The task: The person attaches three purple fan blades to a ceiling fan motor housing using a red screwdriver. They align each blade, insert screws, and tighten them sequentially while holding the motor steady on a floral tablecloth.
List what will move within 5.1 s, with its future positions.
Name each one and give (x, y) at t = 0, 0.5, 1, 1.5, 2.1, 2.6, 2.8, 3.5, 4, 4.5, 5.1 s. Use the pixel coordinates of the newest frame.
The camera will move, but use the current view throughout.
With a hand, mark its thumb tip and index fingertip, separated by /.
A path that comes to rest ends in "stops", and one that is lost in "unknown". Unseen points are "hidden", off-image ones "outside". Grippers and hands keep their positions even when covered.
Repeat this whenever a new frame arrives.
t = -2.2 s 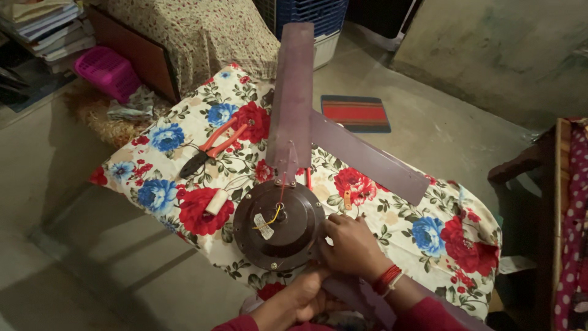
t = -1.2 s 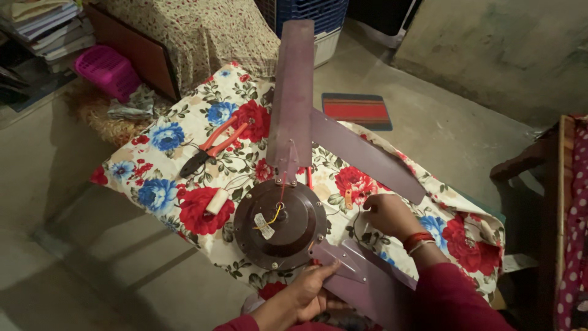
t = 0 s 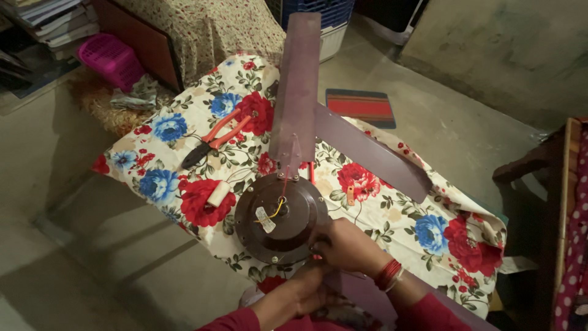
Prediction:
purple fan blade: (377, 299) (376, 301) (377, 304) (377, 304) (376, 305) (375, 303) (374, 303) (372, 302) (371, 305) outside outside
left hand: (337, 261)/(351, 266) (330, 257)/(346, 264) (333, 255)/(351, 265) (327, 252)/(347, 262) (334, 256)/(352, 268) (332, 257)/(350, 265) (336, 256)/(353, 267) (338, 259)/(351, 267) (334, 258)/(345, 262) (305, 267)/(300, 265) (296, 228)/(282, 178)
right hand: (318, 247)/(313, 244) (315, 249)/(316, 245) (312, 249)/(319, 244) (313, 250)/(319, 246) (314, 248)/(323, 246) (315, 248)/(320, 244) (315, 246)/(321, 245) (312, 249)/(324, 248) (311, 252)/(321, 248) (346, 303)/(345, 238) (356, 304)/(354, 240)

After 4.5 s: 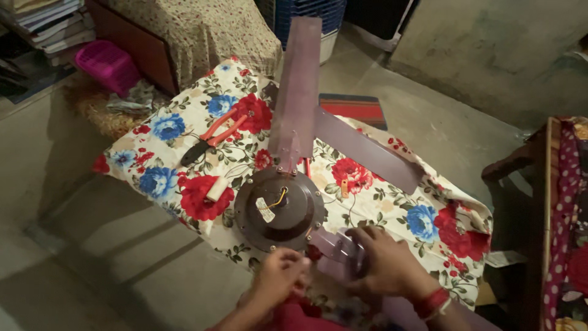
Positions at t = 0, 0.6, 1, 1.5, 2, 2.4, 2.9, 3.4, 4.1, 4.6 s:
red screwdriver: (307, 165) (307, 165) (307, 165) (310, 166) (344, 186) (393, 131) (320, 203) (437, 214) (412, 205) (411, 200)
purple fan blade: (400, 303) (455, 312) (425, 286) (383, 272) stops
left hand: (307, 258)/(303, 257) (298, 221)/(283, 174) (295, 230)/(281, 173) (297, 230)/(284, 172) (295, 229)/(281, 174) (294, 231)/(280, 173) (279, 238)/(283, 172) (263, 232)/(274, 170) stops
right hand: (348, 290)/(345, 228) (357, 291)/(354, 231) (344, 256)/(351, 217) (315, 176)/(322, 178) (341, 162)/(345, 167) (456, 102)/(474, 86) (353, 200)/(372, 181) (372, 208)/(364, 208) (362, 209)/(360, 215) (360, 207)/(357, 212)

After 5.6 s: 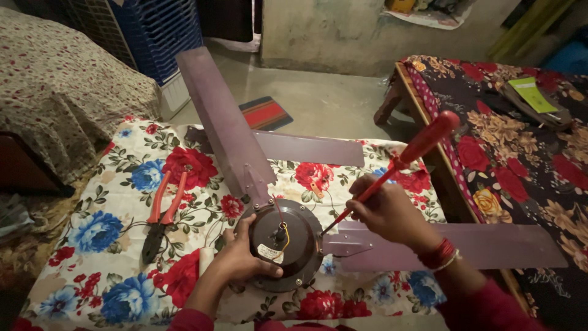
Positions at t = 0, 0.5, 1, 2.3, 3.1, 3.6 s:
red screwdriver: (390, 172) (390, 169) (386, 167) (380, 165) (387, 162) (388, 158)
right hand: (350, 203)/(354, 199) (350, 207)/(354, 206) (349, 205)/(347, 202) (348, 206)/(342, 200) (349, 208)/(343, 202) (345, 205)/(350, 202)

